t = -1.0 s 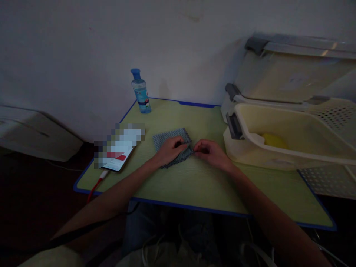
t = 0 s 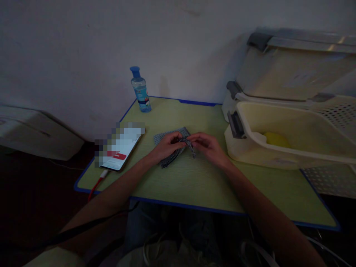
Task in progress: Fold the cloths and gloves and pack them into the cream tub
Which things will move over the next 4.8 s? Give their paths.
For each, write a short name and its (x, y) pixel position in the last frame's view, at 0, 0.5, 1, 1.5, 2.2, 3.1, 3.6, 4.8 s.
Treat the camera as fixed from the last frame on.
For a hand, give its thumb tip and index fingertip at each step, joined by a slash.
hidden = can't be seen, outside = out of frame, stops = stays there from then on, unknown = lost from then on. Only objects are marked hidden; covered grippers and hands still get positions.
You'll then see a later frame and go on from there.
grey-green patterned cloth: (174, 145) (174, 146) (175, 148) (176, 146) (173, 144) (175, 147) (187, 151) (189, 156)
left hand: (187, 143)/(182, 143) (185, 144)/(183, 145) (181, 138)/(179, 137) (176, 133)/(175, 132) (188, 151)/(189, 149) (191, 152)/(190, 136) (187, 153)/(186, 140) (170, 169)/(177, 163)
right hand: (191, 143)/(188, 141) (190, 146)/(190, 144) (188, 150)/(190, 153) (190, 151)/(192, 154) (195, 152)/(195, 152) (192, 151)/(192, 153) (205, 144)/(198, 148) (208, 164)/(202, 161)

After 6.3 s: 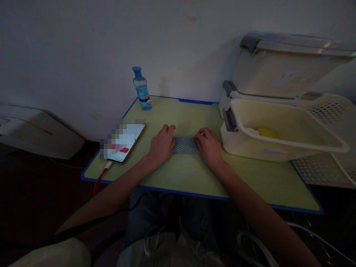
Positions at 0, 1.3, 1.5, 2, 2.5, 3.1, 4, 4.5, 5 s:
grey-green patterned cloth: (186, 145) (191, 143) (189, 143) (190, 145) (189, 145) (192, 154) (194, 155) (207, 141) (312, 116)
open cream plastic tub: (281, 131) (281, 131) (281, 131) (281, 131) (281, 131) (281, 131) (281, 131) (281, 131) (273, 131)
left hand: (173, 137)/(175, 130) (189, 146)/(188, 136) (189, 146)/(189, 136) (188, 147)/(188, 137) (189, 148)/(188, 138) (188, 151)/(184, 134) (186, 143)/(186, 137) (211, 132)/(209, 109) (254, 136)/(251, 128)
right hand: (198, 138)/(194, 139) (192, 146)/(189, 133) (191, 148)/(188, 136) (190, 148)/(188, 137) (191, 148)/(187, 138) (197, 154)/(191, 145) (203, 157)/(201, 148) (208, 146)/(221, 133) (305, 120)/(313, 104)

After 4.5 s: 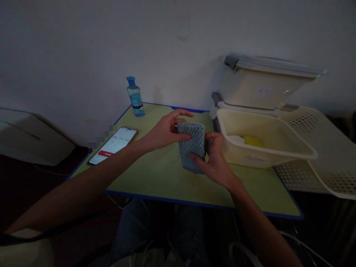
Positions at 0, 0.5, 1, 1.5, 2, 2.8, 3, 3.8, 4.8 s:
grey-green patterned cloth: (192, 147) (279, 126) (263, 133) (211, 153) (204, 156) (204, 155) (205, 156) (203, 157) (210, 140)
open cream plastic tub: (261, 139) (256, 139) (254, 150) (243, 158) (243, 157) (243, 157) (243, 157) (243, 154) (243, 152)
left hand: (194, 138)/(194, 118) (235, 143)/(233, 135) (226, 167)/(206, 157) (204, 160)/(190, 171) (205, 159)/(192, 173) (204, 163)/(191, 176) (204, 160)/(192, 173) (207, 159)/(193, 171) (205, 162)/(190, 171)
right hand: (193, 152)/(205, 140) (274, 129)/(278, 116) (271, 133)/(260, 122) (215, 154)/(202, 144) (208, 159)/(199, 148) (196, 175)/(194, 151) (200, 172)/(197, 148) (204, 174)/(202, 149) (259, 193)/(239, 173)

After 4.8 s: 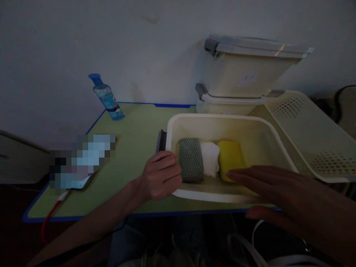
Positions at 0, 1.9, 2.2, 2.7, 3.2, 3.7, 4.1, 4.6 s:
blue dish soap bottle: (107, 98) (112, 100) (121, 110) (134, 140) (134, 197) (209, 154) (239, 119) (223, 134)
open cream plastic tub: (228, 157) (230, 139) stops
left hand: (185, 174)/(171, 184) (121, 97)/(109, 95) (128, 111)/(121, 102) (127, 128)/(140, 128) (145, 167)/(176, 177) (177, 191)/(194, 143) (204, 133)/(209, 116) (201, 144)/(202, 134)
right hand: (249, 204)/(227, 177) (248, 158)/(254, 165) (249, 157)/(250, 160) (242, 166)/(236, 153) (183, 175)/(166, 152) (255, 144)/(246, 129) (268, 124)/(265, 114) (244, 135)/(240, 136)

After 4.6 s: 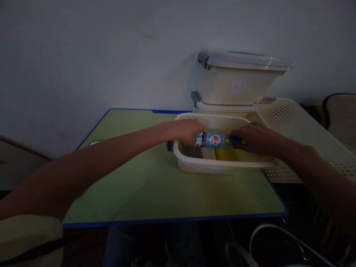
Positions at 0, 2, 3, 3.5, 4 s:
blue dish soap bottle: (216, 140) (208, 149) stops
translucent tub lid: (248, 58) (248, 58) (248, 58) (248, 57) (263, 38)
left hand: (195, 150)/(196, 140) (188, 154)/(191, 150) (201, 68)/(201, 52) (217, 71)/(220, 58) (208, 70)/(217, 31)
right hand: (236, 141)/(233, 142) (222, 150)/(227, 147) (304, 58)/(305, 52) (287, 59)/(287, 59) (311, 46)/(334, 30)

